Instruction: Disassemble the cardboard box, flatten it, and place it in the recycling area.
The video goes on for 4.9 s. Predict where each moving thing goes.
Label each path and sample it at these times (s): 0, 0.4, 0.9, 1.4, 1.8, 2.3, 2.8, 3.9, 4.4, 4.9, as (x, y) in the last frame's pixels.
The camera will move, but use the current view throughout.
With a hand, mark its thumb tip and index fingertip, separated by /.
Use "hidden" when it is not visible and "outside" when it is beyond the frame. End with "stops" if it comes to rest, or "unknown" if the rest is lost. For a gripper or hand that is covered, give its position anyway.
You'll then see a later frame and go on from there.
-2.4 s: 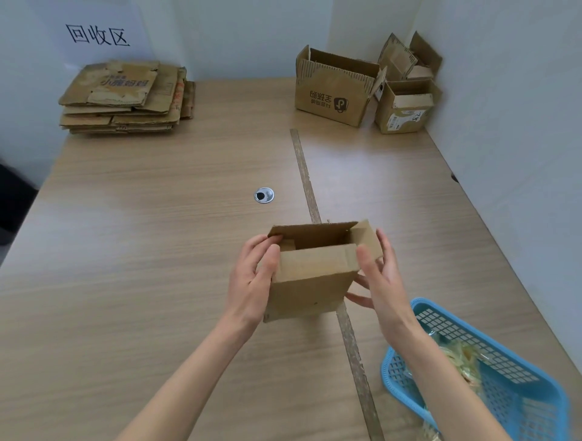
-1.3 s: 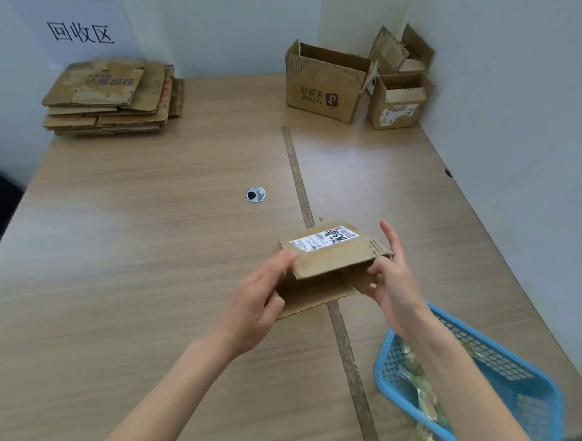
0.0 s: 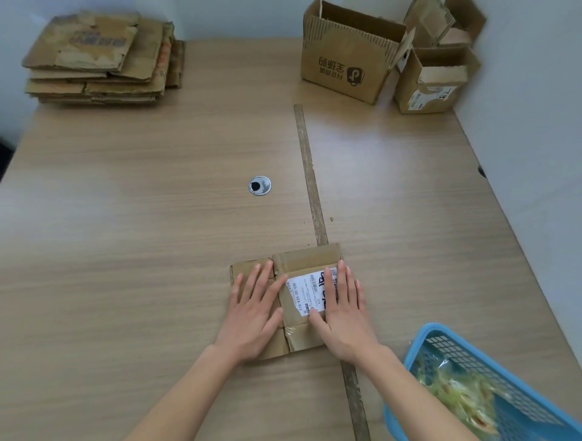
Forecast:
small cardboard box with white label: (289, 300) (289, 305) (248, 273) hidden hidden hidden hidden outside (43, 8) (74, 38)
left hand: (281, 306)/(280, 270) (263, 328)/(231, 297) (211, 299)/(161, 255) unknown
right hand: (312, 305)/(334, 265) (319, 314)/(348, 278) (282, 296)/(323, 253) unknown

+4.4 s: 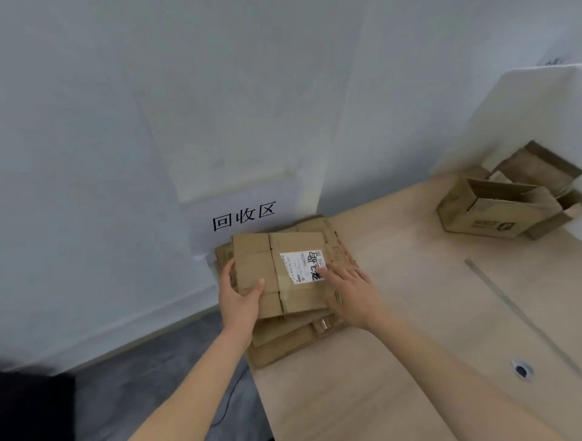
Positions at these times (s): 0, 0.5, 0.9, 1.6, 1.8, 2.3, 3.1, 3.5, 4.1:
left hand: (264, 280)/(234, 258) (271, 293)/(252, 270) (277, 293)/(255, 261) outside unknown
right hand: (327, 293)/(320, 264) (312, 290)/(309, 261) (319, 291)/(317, 257) unknown

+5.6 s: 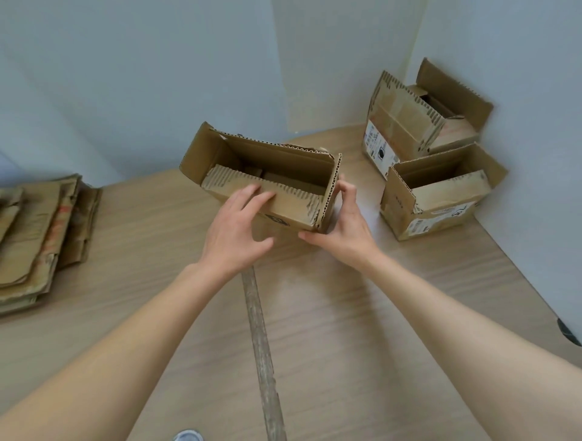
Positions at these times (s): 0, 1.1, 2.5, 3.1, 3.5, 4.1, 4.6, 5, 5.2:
long cardboard box with black logo: (266, 182) outside outside outside outside outside outside outside outside
left hand: (272, 238)/(269, 191) outside unknown
right hand: (300, 234)/(331, 187) outside unknown

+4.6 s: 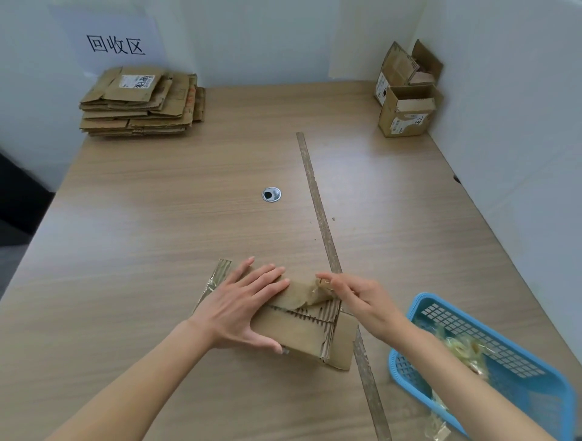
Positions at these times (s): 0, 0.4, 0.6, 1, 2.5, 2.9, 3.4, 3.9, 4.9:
long cardboard box with black logo: (277, 314) (287, 291) (301, 296) (319, 313) (290, 309) (289, 312) (288, 312) (285, 311) (288, 303)
long strip of clear tape: (311, 296) (291, 286) (301, 287) (336, 229) (401, 281) (402, 305) stops
short strip of clear tape: (219, 275) (219, 275) (219, 275) (219, 275) (219, 275) (219, 275) (370, 305) (361, 302) (368, 307)
left hand: (283, 348)/(286, 276) (308, 312)/(274, 265) (318, 331)/(286, 269) (318, 356)/(309, 277) (338, 343)/(327, 269) (340, 344)/(327, 270) (339, 344)/(327, 272) (335, 345)/(328, 273) (337, 334)/(326, 264)
right hand: (327, 287)/(316, 277) (313, 324)/(312, 306) (315, 339)/(311, 330) (350, 204)/(347, 201) (413, 285)/(418, 265) (547, 235)/(549, 236) (369, 343)/(352, 333) (365, 339)/(357, 332) (362, 334)/(363, 347)

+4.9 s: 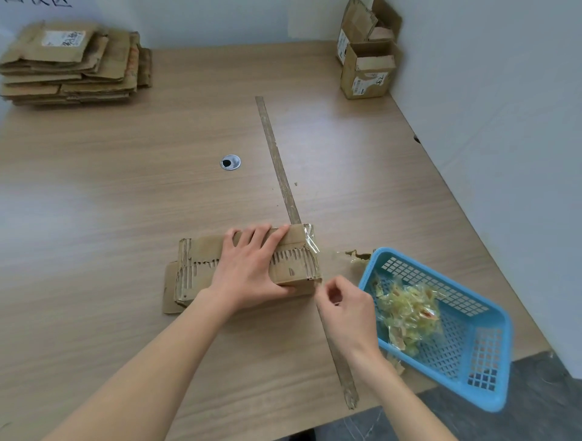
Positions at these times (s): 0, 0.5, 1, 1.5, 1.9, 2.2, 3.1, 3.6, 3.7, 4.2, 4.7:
blue plastic basket: (436, 326) (436, 326) (436, 326) (436, 326) (436, 326) (436, 326) (436, 326) (411, 318) (407, 320) (427, 297) (428, 293)
short strip of clear tape: (315, 255) (317, 251) (313, 225) (360, 240) hidden hidden hidden hidden hidden hidden hidden
crumpled wad of yellowish tape: (408, 315) (408, 315) (408, 315) (408, 315) (408, 315) (408, 315) (427, 316) (376, 307) (372, 312) (386, 275) (406, 279)
left hand: (296, 291)/(284, 225) (296, 299)/(289, 232) (296, 306)/(297, 240) (295, 306)/(296, 240) (296, 307)/(297, 241) (295, 307)/(296, 241) (299, 310)/(298, 242) (299, 311)/(297, 239) (299, 311)/(297, 239) (301, 306)/(287, 233) (225, 255)/(208, 233)
right hand: (320, 289)/(322, 300) (304, 264)/(305, 243) (318, 224)/(313, 217) (367, 226)/(369, 216) (348, 267)/(357, 266) (352, 242)/(352, 245) (405, 304)/(394, 282) (361, 287)/(364, 263) (354, 294)/(355, 271) (367, 274)/(382, 241) (299, 309)/(296, 297)

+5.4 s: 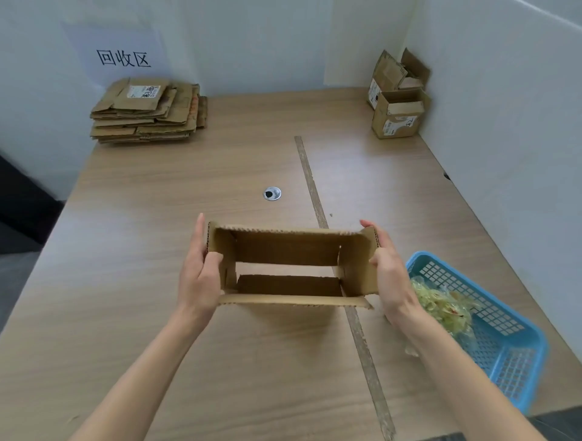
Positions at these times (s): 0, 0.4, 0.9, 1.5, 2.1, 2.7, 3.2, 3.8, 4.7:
long cardboard box with black logo: (291, 266) (290, 290) (266, 313) (264, 312) (265, 317) (217, 279) outside hidden outside
left hand: (212, 255)/(197, 217) (239, 291)/(236, 263) (256, 344)/(252, 322) (259, 340)/(254, 306) (221, 339)/(181, 322) (157, 319)/(117, 289) outside unknown
right hand: (375, 250)/(362, 216) (354, 261)/(368, 265) (319, 314)/(339, 289) (298, 309)/(309, 279) (317, 323)/(343, 293) (285, 284)/(312, 247) (20, 113)/(110, 23) unknown

